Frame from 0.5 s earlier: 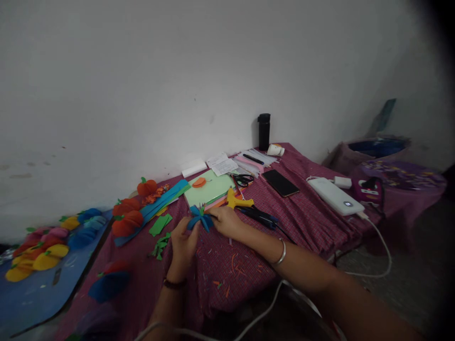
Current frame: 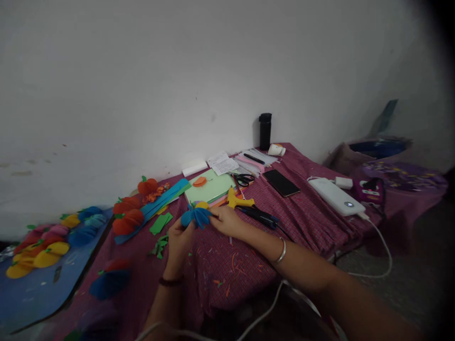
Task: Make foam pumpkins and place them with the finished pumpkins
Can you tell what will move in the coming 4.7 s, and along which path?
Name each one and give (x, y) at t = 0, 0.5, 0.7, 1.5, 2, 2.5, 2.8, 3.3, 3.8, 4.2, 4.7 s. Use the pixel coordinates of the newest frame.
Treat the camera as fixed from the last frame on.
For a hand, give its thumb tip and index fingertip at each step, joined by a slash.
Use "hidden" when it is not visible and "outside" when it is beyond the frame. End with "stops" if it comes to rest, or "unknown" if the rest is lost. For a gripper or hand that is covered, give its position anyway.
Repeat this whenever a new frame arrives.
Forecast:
blue, purple and yellow foam pumpkin: (196, 216) (190, 215) (192, 215) (194, 215) (201, 220) (204, 221) (204, 231) (203, 234) (204, 238) (202, 223) (205, 222)
left hand: (196, 220)/(195, 223) (191, 221)/(188, 217) (191, 221)/(190, 217) (193, 221)/(191, 217) (201, 224)/(200, 229) (197, 223)/(199, 229) (186, 220)/(187, 213) (195, 222)/(192, 228) (193, 221)/(195, 225) (186, 221)/(186, 218) (197, 224)/(194, 224)
right hand: (208, 219)/(210, 223) (208, 214)/(203, 212) (208, 213)/(204, 207) (207, 218)/(205, 220) (208, 221)/(211, 225) (208, 215)/(205, 219) (207, 221)/(208, 228) (206, 223)/(209, 231) (204, 226)/(208, 233) (205, 216)/(206, 220) (207, 214)/(206, 216)

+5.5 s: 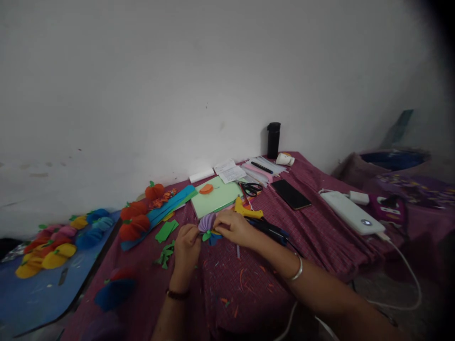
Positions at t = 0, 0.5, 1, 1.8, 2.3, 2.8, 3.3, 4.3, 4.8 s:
blue, purple and yellow foam pumpkin: (210, 228) (210, 234) (208, 242) (212, 228) (209, 226) (212, 225) (213, 225) (209, 225) (212, 228)
left hand: (198, 234)/(203, 237) (201, 245)/(209, 243) (197, 244)/(201, 249) (204, 227)/(206, 236) (205, 235)/(204, 237) (206, 233)/(205, 239) (206, 233)/(203, 242) (202, 230)/(204, 235) (202, 229)/(205, 230)
right hand: (216, 228)/(214, 231) (217, 229)/(216, 233) (214, 233)/(214, 240) (215, 225)/(214, 228) (214, 224)/(215, 225) (217, 223)/(220, 225) (217, 224)/(219, 226) (219, 222)/(216, 223) (218, 221)/(212, 221)

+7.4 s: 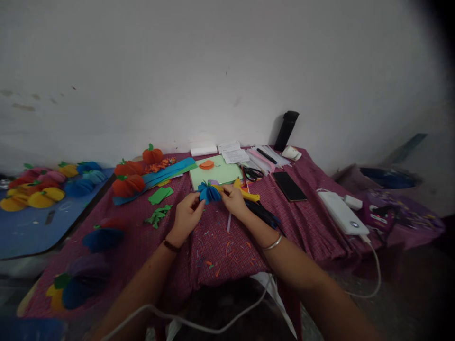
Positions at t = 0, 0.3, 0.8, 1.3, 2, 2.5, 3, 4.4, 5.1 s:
blue, purple and yellow foam pumpkin: (210, 191) (209, 191) (207, 195) (201, 191) (202, 198) (198, 196) (195, 192) (204, 194) (206, 193)
left hand: (203, 201)/(204, 199) (203, 201)/(201, 209) (198, 202)/(201, 206) (191, 196)/(193, 202) (198, 196)/(196, 198) (193, 194)/(188, 196) (190, 193)/(184, 195) (200, 199)/(195, 197) (195, 193)/(190, 185)
right hand: (219, 192)/(218, 196) (218, 192)/(218, 198) (215, 196)/(213, 197) (224, 194)/(216, 192) (217, 194)/(213, 192) (215, 196)/(211, 196) (210, 199)/(209, 200) stops

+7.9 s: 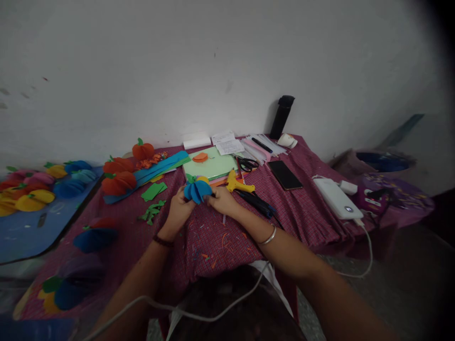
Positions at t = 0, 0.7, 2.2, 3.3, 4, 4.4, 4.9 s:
blue, purple and yellow foam pumpkin: (198, 189) (200, 190) (198, 194) (192, 192) (186, 189) (187, 189) (190, 189)
right hand: (205, 197)/(206, 202) (206, 195)/(207, 198) (206, 196)/(204, 197) (208, 192)/(204, 188) (203, 200)/(196, 198) (205, 197)/(199, 194) (202, 197)/(200, 197)

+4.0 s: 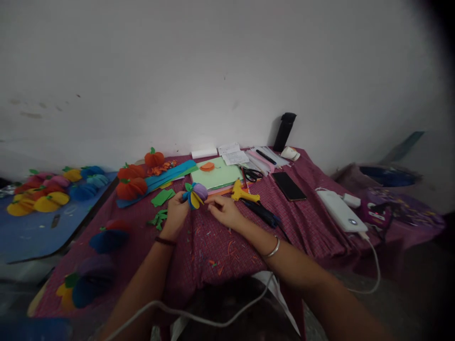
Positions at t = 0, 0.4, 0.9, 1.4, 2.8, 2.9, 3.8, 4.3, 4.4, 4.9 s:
blue, purple and yellow foam pumpkin: (196, 195) (195, 195) (199, 196) (206, 199) (205, 199) (206, 198) (205, 196) (204, 195) (205, 195) (208, 191)
left hand: (197, 197)/(193, 197) (196, 197)/(194, 198) (199, 199)/(197, 200) (204, 203)/(203, 204) (201, 201)/(201, 198) (201, 201)/(199, 194) (204, 202)/(204, 206) (200, 202)/(204, 205) (200, 202)/(205, 201) (196, 203)/(200, 205)
right hand: (211, 206)/(204, 204) (212, 203)/(207, 200) (210, 203)/(207, 203) (212, 204)/(211, 205) (213, 202)/(212, 204) (214, 201)/(215, 205) (214, 200)/(212, 204) (213, 201)/(213, 207) (213, 201)/(213, 207) (217, 197)/(214, 201)

